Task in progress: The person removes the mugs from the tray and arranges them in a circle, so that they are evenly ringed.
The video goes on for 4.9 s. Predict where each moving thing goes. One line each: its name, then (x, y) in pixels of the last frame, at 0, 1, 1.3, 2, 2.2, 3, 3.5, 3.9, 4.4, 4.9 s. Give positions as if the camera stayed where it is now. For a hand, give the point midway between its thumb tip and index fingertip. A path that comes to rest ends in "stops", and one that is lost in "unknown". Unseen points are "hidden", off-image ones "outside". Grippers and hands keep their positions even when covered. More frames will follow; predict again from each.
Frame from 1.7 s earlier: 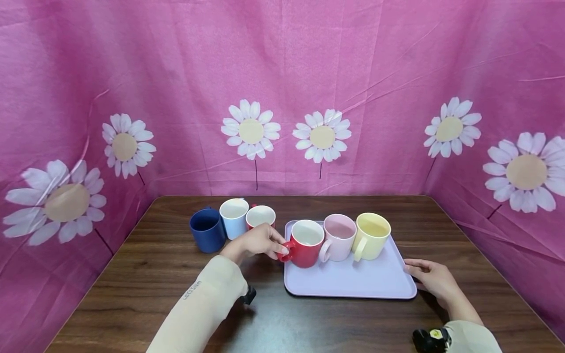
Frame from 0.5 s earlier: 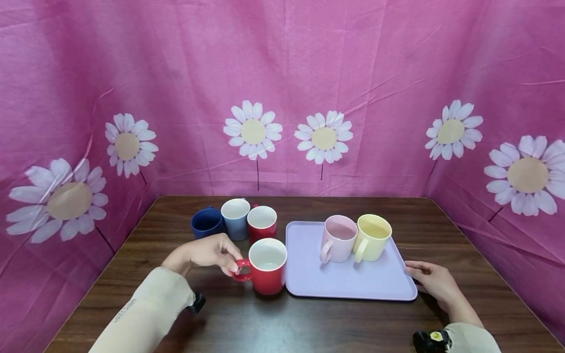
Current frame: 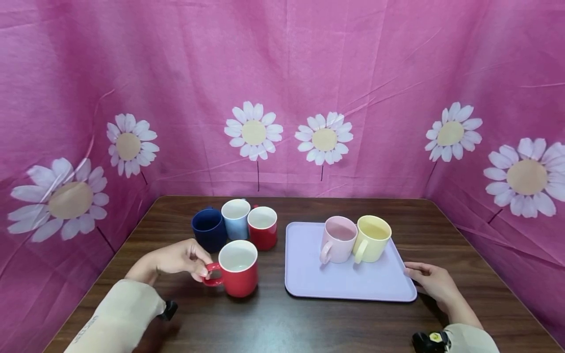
large red mug: (238, 269) (197, 259) stops
left hand: (213, 279) (173, 275) (172, 275) (176, 274) (174, 273) (156, 228) (178, 211) (208, 208) (249, 211) (288, 221)

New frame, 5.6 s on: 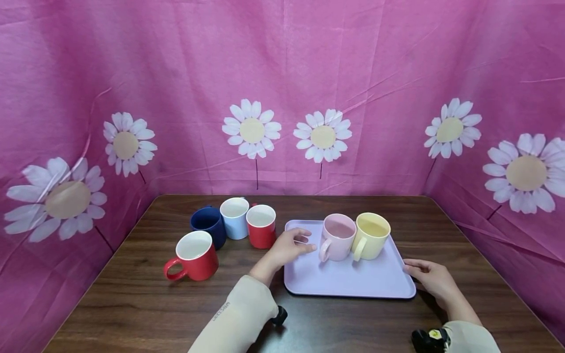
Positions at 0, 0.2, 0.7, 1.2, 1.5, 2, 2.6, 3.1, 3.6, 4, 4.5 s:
pink mug: (338, 236) (338, 236) (338, 236) (339, 237) (336, 240) (332, 243) (328, 252) (308, 256) (281, 259) (261, 264) (243, 270)
left hand: (320, 244) (326, 248) (335, 250) (334, 250) (326, 251) (319, 253) (308, 258) (287, 263) (259, 268) (238, 276) (221, 287)

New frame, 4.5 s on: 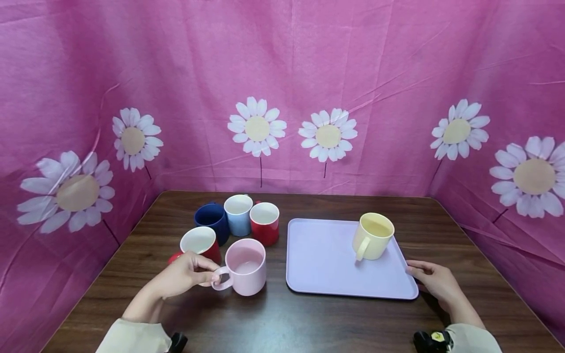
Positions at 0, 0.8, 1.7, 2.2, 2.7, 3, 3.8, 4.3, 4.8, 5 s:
pink mug: (246, 267) (231, 265) stops
left hand: (224, 282) (213, 284) (209, 281) (201, 281) (183, 254) (188, 232) (233, 194) (280, 207) (314, 223) (328, 228)

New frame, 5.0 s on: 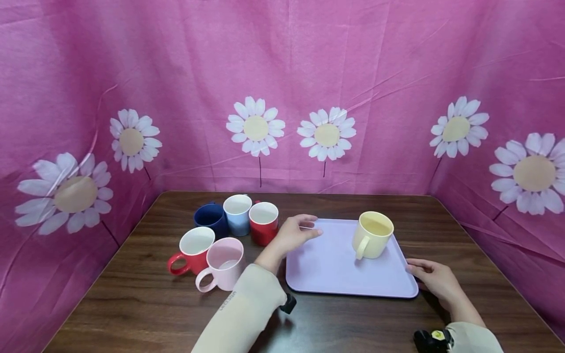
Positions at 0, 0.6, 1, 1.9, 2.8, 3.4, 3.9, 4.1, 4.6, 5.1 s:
yellow mug: (374, 234) (374, 234) (374, 234) (376, 235) (374, 239) (356, 237) (330, 236) (320, 234) (296, 238) (276, 244)
left hand: (327, 227) (353, 238) (368, 242) (373, 249) (365, 251) (346, 251) (321, 251) (313, 252) (295, 258) (279, 269)

